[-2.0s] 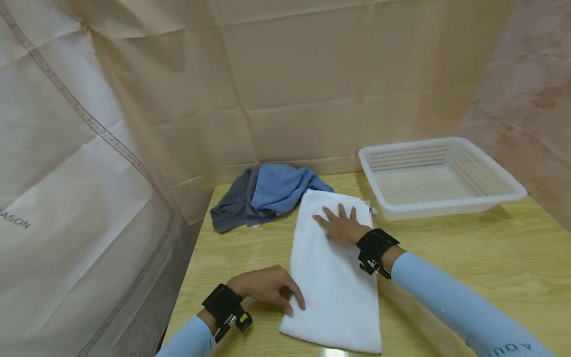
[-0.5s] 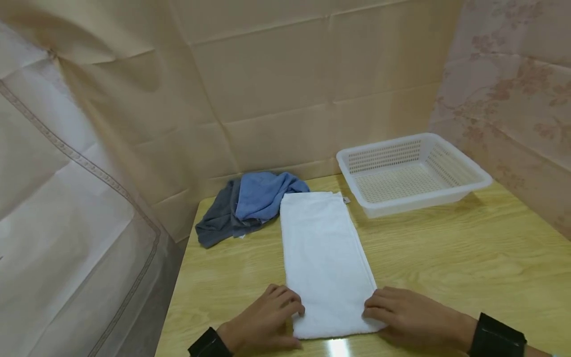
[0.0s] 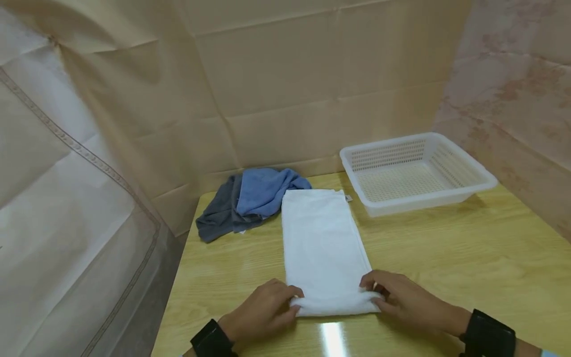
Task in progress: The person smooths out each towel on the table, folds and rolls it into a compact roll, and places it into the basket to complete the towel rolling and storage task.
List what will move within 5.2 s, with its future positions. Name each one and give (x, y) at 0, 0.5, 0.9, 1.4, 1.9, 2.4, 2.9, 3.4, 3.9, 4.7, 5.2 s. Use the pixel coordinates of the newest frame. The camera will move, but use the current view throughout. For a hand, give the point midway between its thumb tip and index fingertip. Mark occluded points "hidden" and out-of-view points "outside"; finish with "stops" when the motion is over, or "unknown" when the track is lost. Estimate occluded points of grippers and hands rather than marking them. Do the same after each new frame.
white towel: (325, 254) (323, 251) (323, 251) (323, 249) (324, 248) (324, 244) stops
left hand: (302, 305) (301, 298) (307, 310) (305, 301) (304, 288) (304, 283) (306, 290) (304, 283) (302, 268) (303, 277) (302, 266)
right hand: (366, 295) (366, 294) (364, 304) (364, 298) (362, 279) (363, 278) (363, 286) (363, 275) (362, 263) (358, 272) (358, 261)

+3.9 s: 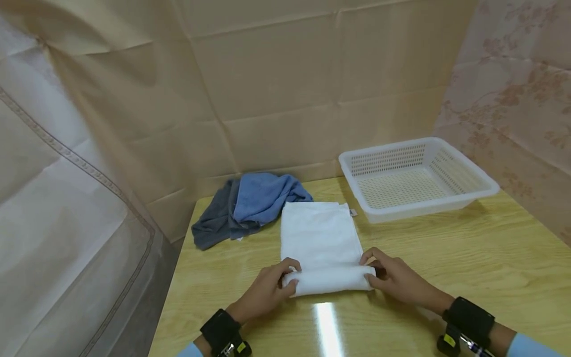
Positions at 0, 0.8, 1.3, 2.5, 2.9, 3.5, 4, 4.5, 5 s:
right hand: (363, 271) (359, 281) (359, 269) (356, 275) (356, 268) (354, 260) (354, 264) (352, 268) (350, 263)

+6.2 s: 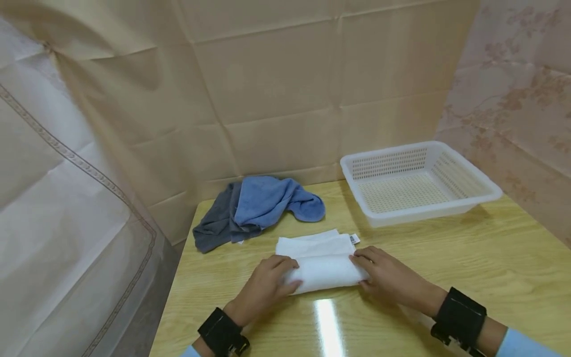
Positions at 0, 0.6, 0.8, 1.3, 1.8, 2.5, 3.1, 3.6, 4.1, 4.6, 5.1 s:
white towel: (322, 267) (324, 270) (324, 272) (323, 271) (320, 270) (320, 271) (323, 270) (322, 263) (323, 259) (318, 256) (313, 257)
left hand: (301, 277) (300, 273) (299, 270) (299, 268) (300, 278) (300, 266) (305, 279) (306, 269) (305, 262) (308, 259) (303, 257)
right hand: (356, 268) (352, 264) (353, 262) (352, 264) (351, 273) (346, 265) (343, 267) (342, 267) (337, 260) (332, 257) (325, 253)

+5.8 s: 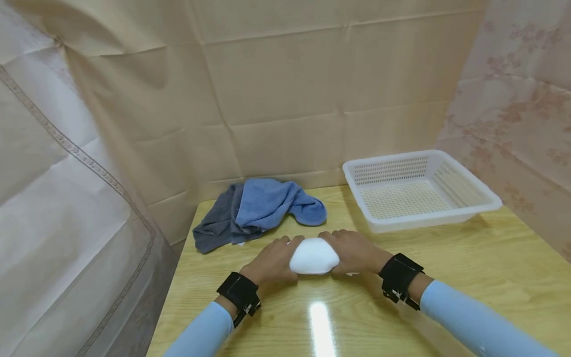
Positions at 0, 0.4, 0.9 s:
white towel: (314, 256) (312, 255) (318, 193)
left hand: (301, 258) (298, 256) (309, 241)
right hand: (326, 255) (328, 254) (335, 208)

